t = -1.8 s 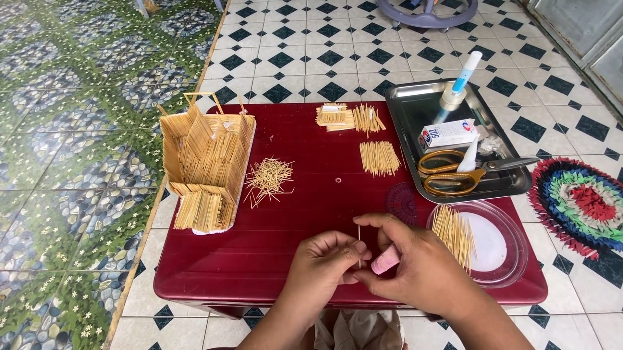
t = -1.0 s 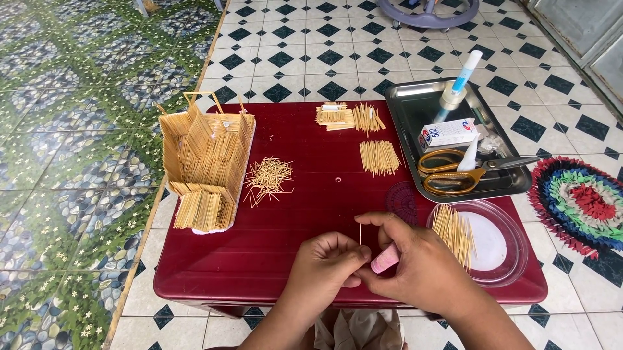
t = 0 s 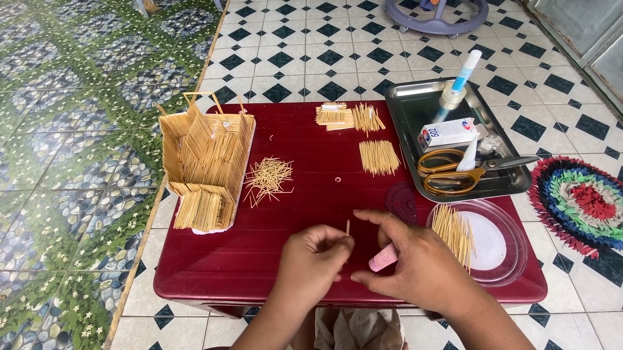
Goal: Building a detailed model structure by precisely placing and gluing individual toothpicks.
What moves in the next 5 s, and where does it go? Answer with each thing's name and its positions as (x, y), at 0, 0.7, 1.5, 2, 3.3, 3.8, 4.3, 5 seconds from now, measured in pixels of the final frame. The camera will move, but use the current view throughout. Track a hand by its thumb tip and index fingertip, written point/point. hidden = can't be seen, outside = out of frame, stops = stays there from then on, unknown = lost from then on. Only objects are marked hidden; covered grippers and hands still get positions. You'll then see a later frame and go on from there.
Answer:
pink nail file: (384, 258) (406, 242) (471, 224) (477, 214) (388, 221) (382, 237) (376, 240) (381, 232)
wooden toothpick: (348, 235) (323, 237) hidden hidden (321, 228) stops
left hand: (349, 245)/(352, 243) (328, 240)/(319, 230) (340, 238)/(337, 233) (341, 237)/(340, 232) (364, 252)/(366, 250) (361, 249)/(368, 254) (362, 251)/(366, 254) (360, 246)/(359, 247)
right hand: (356, 280)/(358, 213) (388, 248)/(383, 212) (451, 239)/(482, 255) (461, 226)/(475, 241) (383, 227)/(373, 226) (378, 240)/(373, 243) (370, 241)/(370, 247) (376, 233)/(363, 230)

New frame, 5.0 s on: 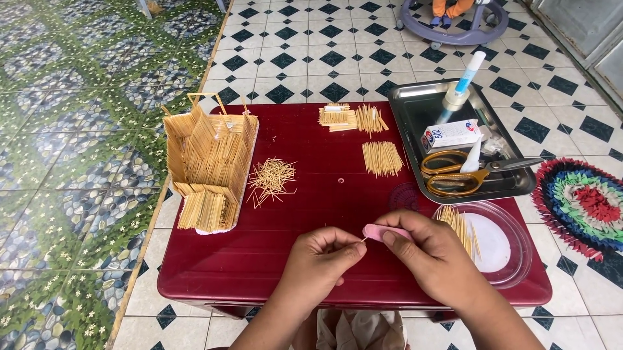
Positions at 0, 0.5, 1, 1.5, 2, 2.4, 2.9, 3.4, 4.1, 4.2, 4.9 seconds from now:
pink nail file: (386, 233) (378, 241) (384, 242) (377, 237) (393, 214) (397, 214) (408, 256) (397, 263) (392, 266) stops
left hand: (364, 247)/(363, 248) (364, 253)/(364, 255) (367, 254)/(369, 260) (360, 253)/(370, 258) (367, 256)/(368, 259) (364, 248)/(363, 255) stops
right hand: (381, 234)/(368, 231) (371, 243)/(364, 250) (382, 247)/(373, 247) (372, 239)/(369, 245) (389, 222)/(382, 221) (395, 219)/(393, 219) (371, 268)/(373, 217) (362, 280)/(361, 223) stops

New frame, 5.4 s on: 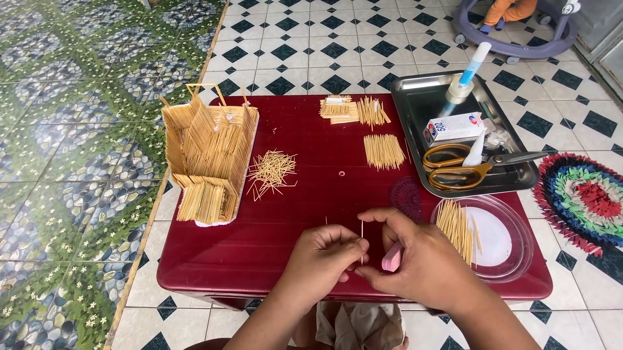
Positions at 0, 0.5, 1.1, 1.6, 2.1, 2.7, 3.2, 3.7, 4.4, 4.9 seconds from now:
pink nail file: (392, 258) (391, 258) (400, 250) (479, 222) (475, 227) (439, 221) (385, 225) (388, 216) (398, 212) (397, 209)
wooden toothpick: (362, 242) (361, 243) (327, 234) (327, 231) hidden hidden hidden (325, 222) stops
wooden toothpick: hidden hidden hidden hidden hidden (401, 237) (368, 230) (369, 233) (368, 240) (368, 239)
left hand: (367, 243)/(365, 250) (364, 243)/(364, 246) (324, 232)/(324, 235) (329, 231)/(329, 231) (333, 228)/(333, 230) (369, 240)/(369, 240) (373, 244)/(369, 245) (372, 247)/(370, 249) stops
right hand: (362, 274)/(362, 218) (362, 276)/(360, 218) (372, 259)/(371, 208) (465, 224)/(476, 239) (455, 233)/(486, 257) (410, 226)/(404, 229) (387, 230)/(376, 235) (390, 224)/(388, 240) (384, 216)/(396, 238) (395, 213)/(385, 218)

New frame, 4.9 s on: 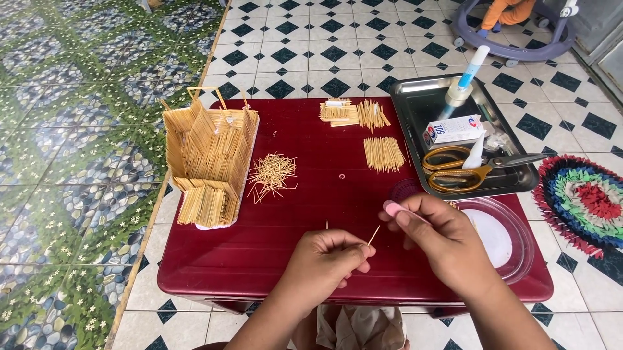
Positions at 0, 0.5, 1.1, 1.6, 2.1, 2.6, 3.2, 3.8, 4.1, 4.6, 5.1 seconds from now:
pink nail file: (399, 211) (372, 243) (385, 220) (386, 224) (380, 243) (404, 227) (396, 243) (394, 246) stops
wooden toothpick: (370, 241) (354, 234) (373, 246) (365, 245) (371, 244) (366, 239) (368, 244) stops
left hand: (370, 249)/(374, 252) (363, 235)/(360, 245) (374, 256)/(374, 263) (366, 248)/(375, 253) (374, 256)/(371, 256) (370, 251)/(367, 250) (373, 249)/(374, 249) (372, 247)/(369, 254) stops
right hand: (397, 216)/(387, 221) (376, 246)/(372, 258) (384, 224)/(394, 248) (386, 228)/(390, 247) (381, 242)/(383, 259) (390, 251)/(383, 220) (370, 274)/(366, 220) (367, 278)/(363, 221) stops

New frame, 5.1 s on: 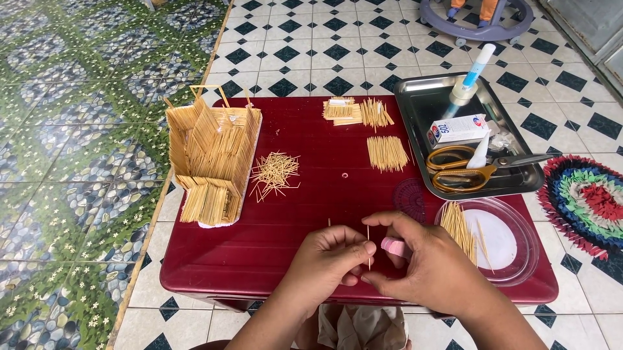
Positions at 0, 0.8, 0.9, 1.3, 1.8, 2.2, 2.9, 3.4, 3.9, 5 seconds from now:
pink nail file: (394, 247) (395, 243) (397, 242) (450, 211) (486, 220) (473, 220) (479, 218) (428, 219) (390, 232) (383, 240)
wooden toothpick: (368, 247) (330, 236) (330, 236) (329, 236) hidden hidden hidden hidden hidden (329, 223)
wooden toothpick: hidden hidden hidden hidden hidden hidden hidden (395, 236) (365, 228) (370, 233)
left hand: (373, 245)/(370, 251) (326, 233)/(328, 238) (325, 234)/(327, 236) (328, 235)/(333, 241) (333, 228)/(332, 233) (334, 229)/(334, 233) (336, 228)/(336, 232) (366, 242)/(368, 236) (368, 243)/(368, 242) (363, 244)/(373, 250)
right hand: (369, 280)/(366, 223) (370, 272)/(367, 217) (372, 267)/(368, 216) (428, 222)/(426, 202) (461, 233)/(491, 247) (453, 232)/(480, 248) (459, 225)/(477, 238) (400, 224)/(399, 229) (388, 231)/(378, 242) (376, 239)/(375, 255)

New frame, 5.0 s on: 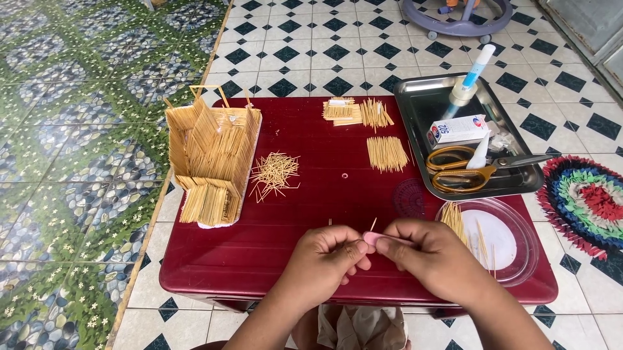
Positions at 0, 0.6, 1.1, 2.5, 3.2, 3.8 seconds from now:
pink nail file: (384, 240) (404, 203) (376, 230) (387, 229) (407, 206) (393, 242)
wooden toothpick: (370, 233) (371, 241) (349, 230) (365, 238) stops
left hand: (363, 244)/(373, 250) (364, 247)/(374, 253) (358, 231)/(357, 238) (365, 244)/(374, 248) (361, 242)/(373, 251) (366, 242)/(377, 246)
right hand: (376, 240)/(375, 255) (403, 211)/(390, 213) (376, 238)/(363, 248) (381, 233)/(381, 250) (400, 218)/(399, 222) (365, 274)/(366, 216)

